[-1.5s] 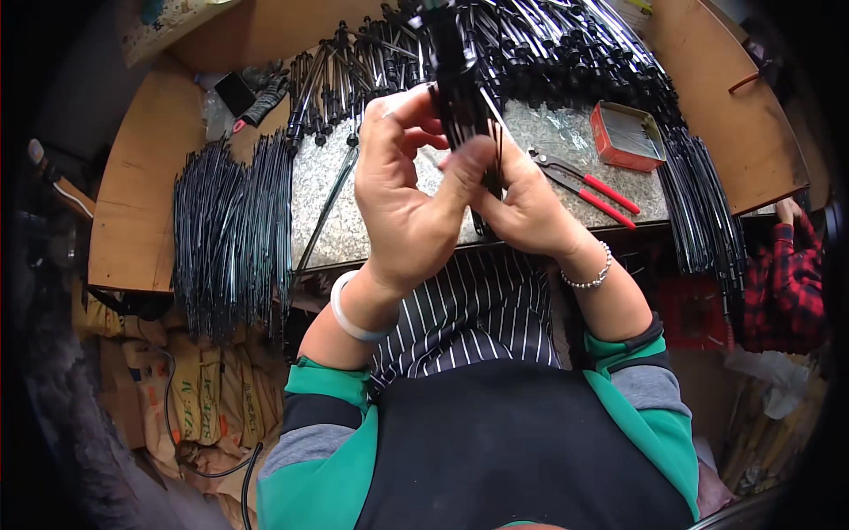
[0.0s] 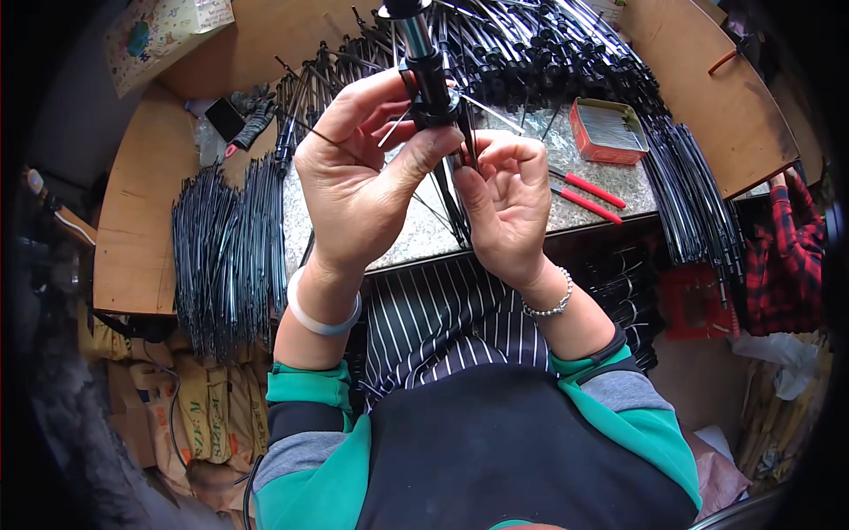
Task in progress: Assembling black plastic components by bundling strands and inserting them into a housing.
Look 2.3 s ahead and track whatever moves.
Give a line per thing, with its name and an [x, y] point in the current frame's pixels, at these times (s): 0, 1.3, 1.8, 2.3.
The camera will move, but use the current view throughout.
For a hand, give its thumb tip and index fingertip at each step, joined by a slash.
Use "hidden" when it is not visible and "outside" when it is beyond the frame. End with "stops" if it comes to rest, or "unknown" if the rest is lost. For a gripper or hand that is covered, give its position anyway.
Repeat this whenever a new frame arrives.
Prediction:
black folding umbrella frame: [435, 113] [455, 134] [452, 142] [443, 131]
left hand: [452, 138]/[429, 79] [486, 169]/[455, 109] [477, 177]/[459, 103] [478, 157]/[425, 112]
right hand: [460, 178]/[482, 147] [487, 179]/[494, 159] [480, 182]/[498, 156] [477, 171]/[496, 149]

